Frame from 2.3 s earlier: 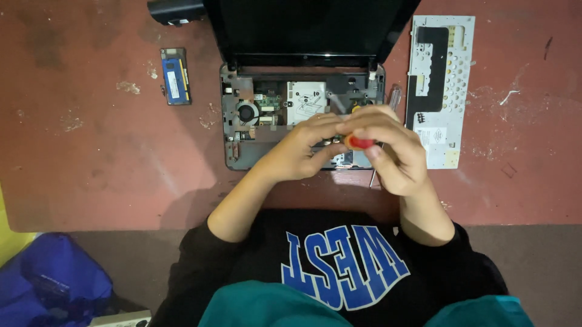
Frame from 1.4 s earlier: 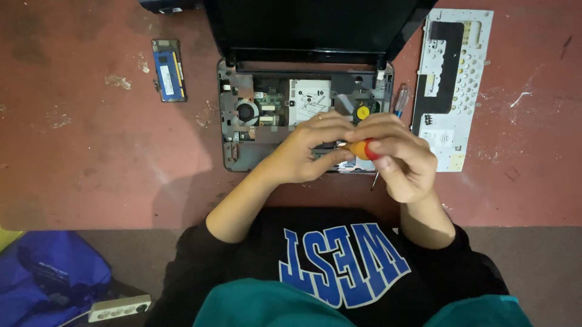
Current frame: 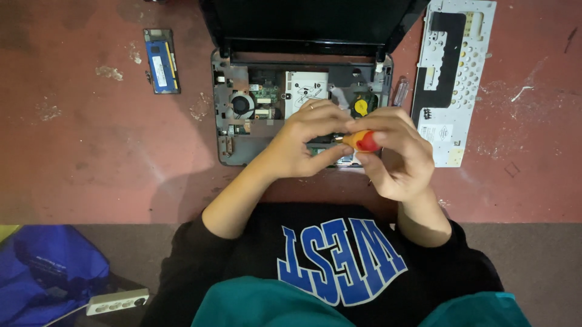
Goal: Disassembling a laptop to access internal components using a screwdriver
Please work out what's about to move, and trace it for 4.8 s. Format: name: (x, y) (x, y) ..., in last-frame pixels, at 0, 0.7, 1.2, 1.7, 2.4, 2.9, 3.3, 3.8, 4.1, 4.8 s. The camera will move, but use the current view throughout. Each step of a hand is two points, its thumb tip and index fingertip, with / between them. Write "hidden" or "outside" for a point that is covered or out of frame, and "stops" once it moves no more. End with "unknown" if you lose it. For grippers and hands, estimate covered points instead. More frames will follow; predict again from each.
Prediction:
yellow-orange screwdriver with red cap: (355, 141) (374, 134) (394, 130) (335, 156) (327, 155) (328, 150) (324, 153) (315, 152) (304, 148) (314, 148)
left hand: (355, 150)/(359, 133) (331, 144)/(331, 135) (303, 141)/(297, 135) (247, 145)/(247, 143) (246, 148)/(245, 140) (245, 147)/(244, 140) (246, 147)/(244, 140) (243, 148)/(243, 141) (253, 148)/(252, 134) (328, 160)/(307, 137)
right hand: (357, 153)/(363, 139) (386, 139)/(403, 134) (420, 132)/(444, 125) (329, 168)/(343, 167) (320, 162)/(347, 161) (318, 152)/(352, 153) (315, 148)/(342, 150) (304, 164)/(318, 174) (327, 169)/(310, 169) (318, 177)/(309, 152)

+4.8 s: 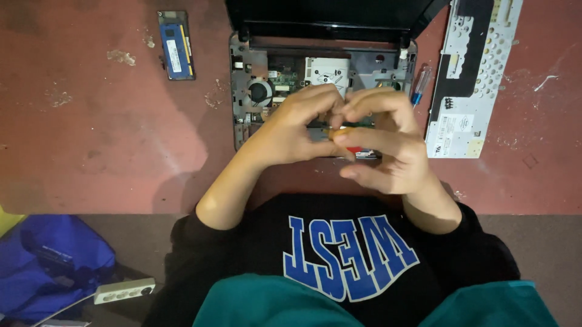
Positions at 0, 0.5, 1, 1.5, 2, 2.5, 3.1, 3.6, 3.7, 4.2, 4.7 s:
yellow-orange screwdriver with red cap: (340, 136) (341, 136) (339, 139) (343, 134) (346, 130) (344, 131) (342, 131) (352, 135) (354, 140) (368, 152) (352, 158)
left hand: (352, 149)/(331, 125) (345, 149)/(342, 127) (351, 156)/(351, 129) (348, 149)/(357, 131) (343, 137)/(354, 128) (344, 142)/(352, 124) (341, 140)/(346, 127) (304, 152)/(306, 119) (288, 157)/(288, 129) (289, 150)/(286, 131) (285, 139)/(284, 140)
right hand: (345, 166)/(337, 140) (348, 170)/(345, 140) (340, 163)/(342, 146) (351, 151)/(348, 130) (359, 141)/(350, 126) (350, 146)/(351, 129) (355, 144)/(347, 133) (348, 154)/(357, 141) (342, 153)/(360, 149) (369, 160)/(398, 170) (361, 164)/(391, 173)

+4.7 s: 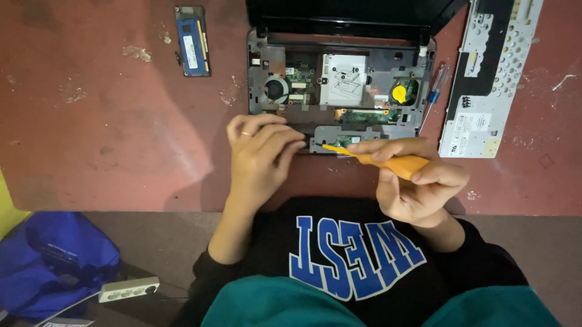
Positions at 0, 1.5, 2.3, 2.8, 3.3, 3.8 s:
yellow-orange screwdriver with red cap: (375, 159) (329, 165) (326, 161) (332, 151) (337, 155) (332, 149)
left hand: (303, 139)/(302, 140) (287, 142)/(285, 133) (326, 163)/(337, 159) (328, 159)/(335, 149) (331, 155)/(339, 149) (334, 163)/(339, 144)
right hand: (385, 164)/(416, 174) (317, 174)/(327, 184) (339, 165)/(325, 167) (344, 167)/(333, 160) (336, 186)/(335, 169) (350, 175)/(339, 156)

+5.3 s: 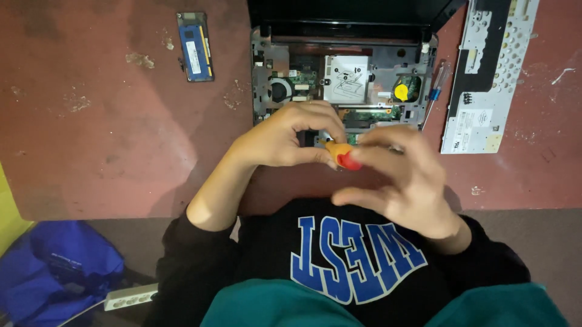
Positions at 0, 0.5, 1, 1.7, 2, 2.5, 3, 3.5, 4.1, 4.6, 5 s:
yellow-orange screwdriver with red cap: (339, 153) (338, 147) (343, 147) (334, 174) (333, 147) (328, 144) (334, 155) (336, 156) (337, 145) stops
left hand: (337, 167)/(343, 149) (335, 156)/(345, 141) (338, 154)/(345, 148) (339, 180)/(333, 163) (325, 147)/(339, 130) (334, 157)/(342, 141) (327, 158)/(344, 139) (333, 163)/(342, 146) (331, 148)/(344, 138) (331, 147)/(342, 140) (332, 154)/(342, 139)
right hand: (340, 199)/(360, 147) (340, 169)/(339, 160) (349, 167)/(341, 146) (333, 189)/(329, 166) (342, 172)/(326, 146) (322, 156)/(319, 136) (337, 168)/(340, 157) (337, 182)/(335, 171) (341, 162)/(339, 151) (346, 165)/(345, 155) (336, 166)/(341, 157)

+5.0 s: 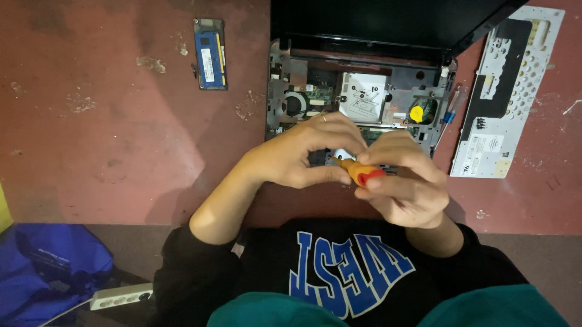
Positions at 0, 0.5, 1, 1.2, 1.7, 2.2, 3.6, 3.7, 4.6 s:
yellow-orange screwdriver with red cap: (357, 171) (357, 169) (367, 165) (370, 166) (384, 164) (404, 167) (455, 183) stops
left hand: (356, 181)/(367, 167) (354, 180)/(359, 159) (323, 165)/(325, 152) (326, 151)/(327, 153) (316, 151)/(314, 147) (330, 198)/(340, 184) (422, 192)/(417, 192) (421, 169)/(415, 168) (410, 147)/(399, 151)
right hand: (358, 192)/(365, 185) (354, 186)/(369, 171) (362, 188)/(380, 186) (373, 180)/(384, 183) (395, 175)/(417, 178) (416, 175)/(436, 175) (457, 192)/(483, 201) (459, 187)/(488, 199) (456, 184)/(482, 193)

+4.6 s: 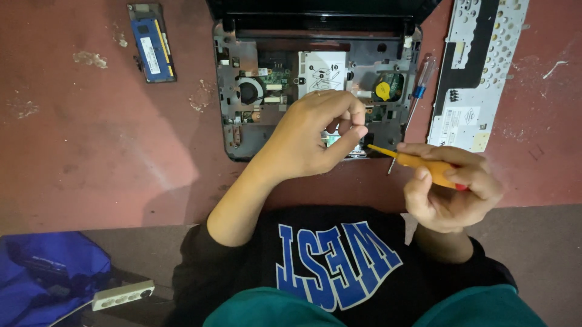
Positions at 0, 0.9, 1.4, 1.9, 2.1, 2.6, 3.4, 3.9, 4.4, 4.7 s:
yellow-orange screwdriver with red cap: (417, 162) (407, 163) (409, 160) (397, 162) (392, 168) (402, 155) (401, 153) (396, 158) (398, 151) (398, 155)
left hand: (363, 129)/(353, 134) (343, 156)/(356, 117) (342, 154)/(355, 118) (342, 154)/(355, 116) (340, 154)/(355, 115) (346, 153)/(348, 122) (398, 170)/(405, 141) (398, 180)/(403, 146) (395, 178)/(404, 144) (393, 173)/(402, 142)
right hand: (417, 165)/(444, 172) (412, 160)/(435, 173) (421, 145)/(453, 164) (389, 172)/(412, 168) (385, 178)/(399, 185) (439, 175)/(433, 173) (412, 176)/(434, 147) (411, 189)/(417, 170) (417, 177)/(434, 158) (431, 185)/(424, 163)

